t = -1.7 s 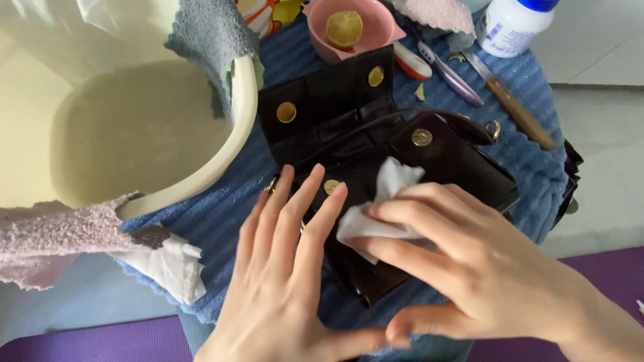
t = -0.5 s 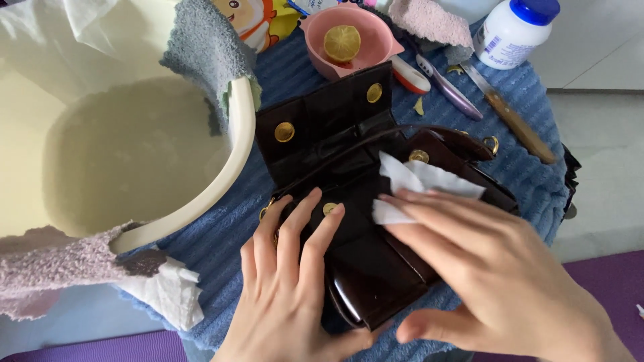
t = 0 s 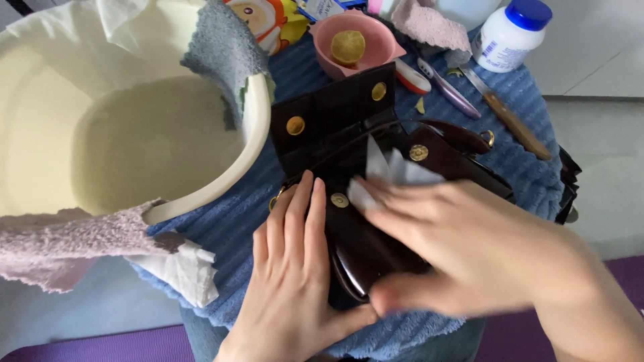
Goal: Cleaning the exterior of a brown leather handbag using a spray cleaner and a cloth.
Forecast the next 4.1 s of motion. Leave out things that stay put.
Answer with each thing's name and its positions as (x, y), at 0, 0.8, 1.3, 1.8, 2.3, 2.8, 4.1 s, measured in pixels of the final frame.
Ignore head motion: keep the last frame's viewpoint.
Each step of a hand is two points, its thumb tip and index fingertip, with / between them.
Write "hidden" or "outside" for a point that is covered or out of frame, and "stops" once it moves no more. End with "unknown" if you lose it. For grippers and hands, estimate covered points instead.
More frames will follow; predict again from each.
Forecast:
dark brown leather handbag: (387, 196) (386, 185) (388, 188) (394, 193) (393, 193) (393, 191) (388, 182)
white wiping cloth: (390, 174) (343, 199) (366, 233) (364, 249) (351, 252) (377, 251) (382, 250)
left hand: (391, 311)/(319, 185) (381, 315)/(297, 193) (373, 301)/(295, 191) (375, 303)/(302, 187) (362, 283)/(301, 186) (382, 308)/(302, 188) (371, 314)/(339, 193)
right hand: (376, 306)/(347, 191) (347, 332)/(312, 221) outside/(338, 271) outside/(348, 287) outside/(356, 304) (370, 323)/(386, 262) (415, 310)/(405, 261)

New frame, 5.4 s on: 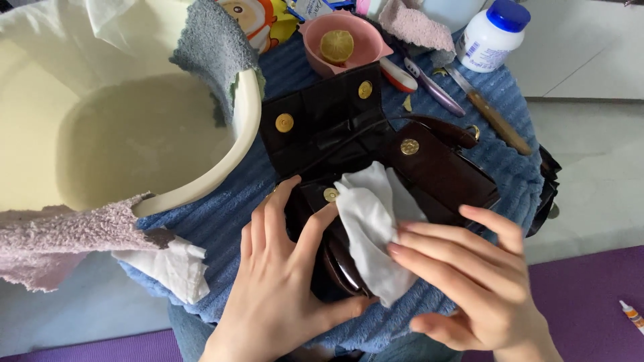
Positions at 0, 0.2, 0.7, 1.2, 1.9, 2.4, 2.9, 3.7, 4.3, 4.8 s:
white wiping cloth: (376, 226) (400, 216) (388, 219) (413, 164) (418, 163) (449, 184) (531, 181) (529, 193) (488, 201) (499, 206)
right hand: (415, 325)/(392, 252) (435, 286)/(422, 235) (412, 308)/(394, 241) (435, 227)/(422, 175) (449, 206)/(436, 168) (512, 210)/(497, 218) (568, 146)/(574, 157) (587, 137)/(545, 161) (500, 206)/(490, 184) (547, 166)/(546, 158)

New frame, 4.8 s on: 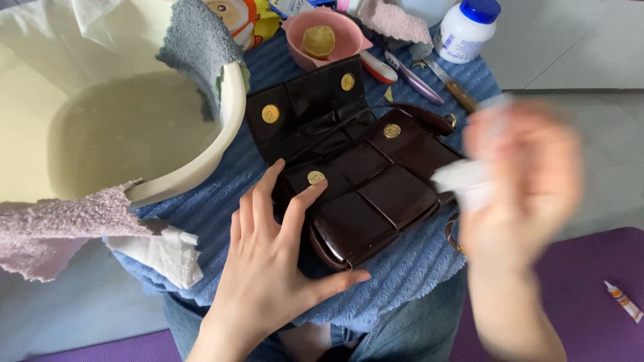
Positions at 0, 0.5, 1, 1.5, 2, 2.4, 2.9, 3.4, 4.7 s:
dark brown leather handbag: (357, 171) (361, 170) (362, 171) (363, 171) (366, 170) (372, 179) (384, 171) (373, 169) (356, 196)
white wiping cloth: (468, 178) (387, 209) (375, 269) (358, 280) (447, 239) (463, 206) (501, 213) hidden (398, 172)
left hand: (367, 278)/(321, 182) (366, 286)/(321, 182) (351, 281)/(320, 185) (338, 281)/(337, 196) (307, 270)/(335, 203) (328, 287)/(334, 197) (360, 232)/(332, 180) (330, 238)/(316, 210) (338, 248)/(319, 199)
right hand: (506, 138)/(506, 131) (402, 236)/(391, 198) (394, 277)/(396, 268) (398, 295)/(379, 283) (424, 224)/(426, 187) (408, 219)/(402, 189) (466, 169)/(515, 158) (302, 310)/(293, 165) (396, 169)/(393, 94)

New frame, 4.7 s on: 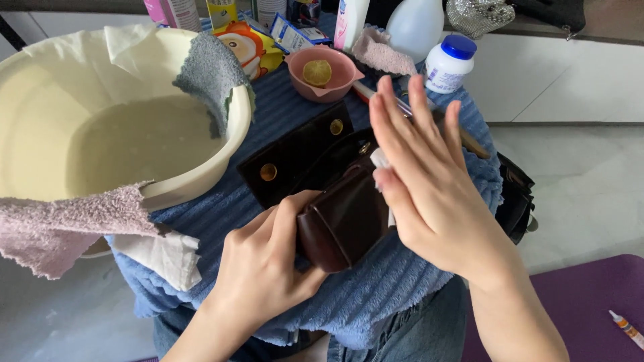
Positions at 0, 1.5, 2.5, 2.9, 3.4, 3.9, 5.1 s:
dark brown leather handbag: (347, 196) (355, 183) (353, 181) (359, 181) stops
white wiping cloth: (382, 169) (393, 174) (422, 158) (454, 152) (448, 126) (431, 135) (481, 138)
left hand: (332, 245)/(314, 198) (333, 242)/(311, 192) (320, 240)/(306, 191) (322, 241)/(306, 191) (323, 244)/(311, 194) (321, 241)/(307, 191) (318, 239)/(301, 189)
right hand: (382, 168)/(376, 102) (392, 243)/(395, 160) (435, 162)/(418, 122) (467, 162)/(454, 150) (456, 139)/(445, 124) (436, 149)/(425, 124) (510, 130)/(486, 114)

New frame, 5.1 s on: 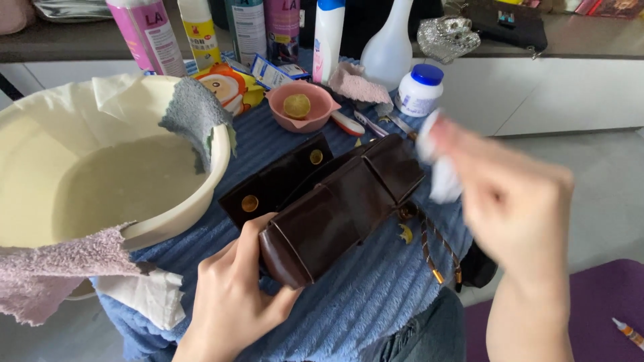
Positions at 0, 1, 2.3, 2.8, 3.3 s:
dark brown leather handbag: (332, 207) (331, 201) (321, 210) (324, 189) (312, 196)
white wiping cloth: (438, 161) (417, 135) (361, 160) (321, 191) (326, 155)
left hand: (296, 266)/(277, 218) (296, 261)/(270, 220) (287, 184)/(260, 203) (265, 153)/(278, 137) (259, 153)/(269, 120)
right hand: (463, 152)/(439, 140) (438, 141)/(408, 131) (383, 175)/(365, 168) (331, 203)/(316, 200) (329, 182)/(325, 175)

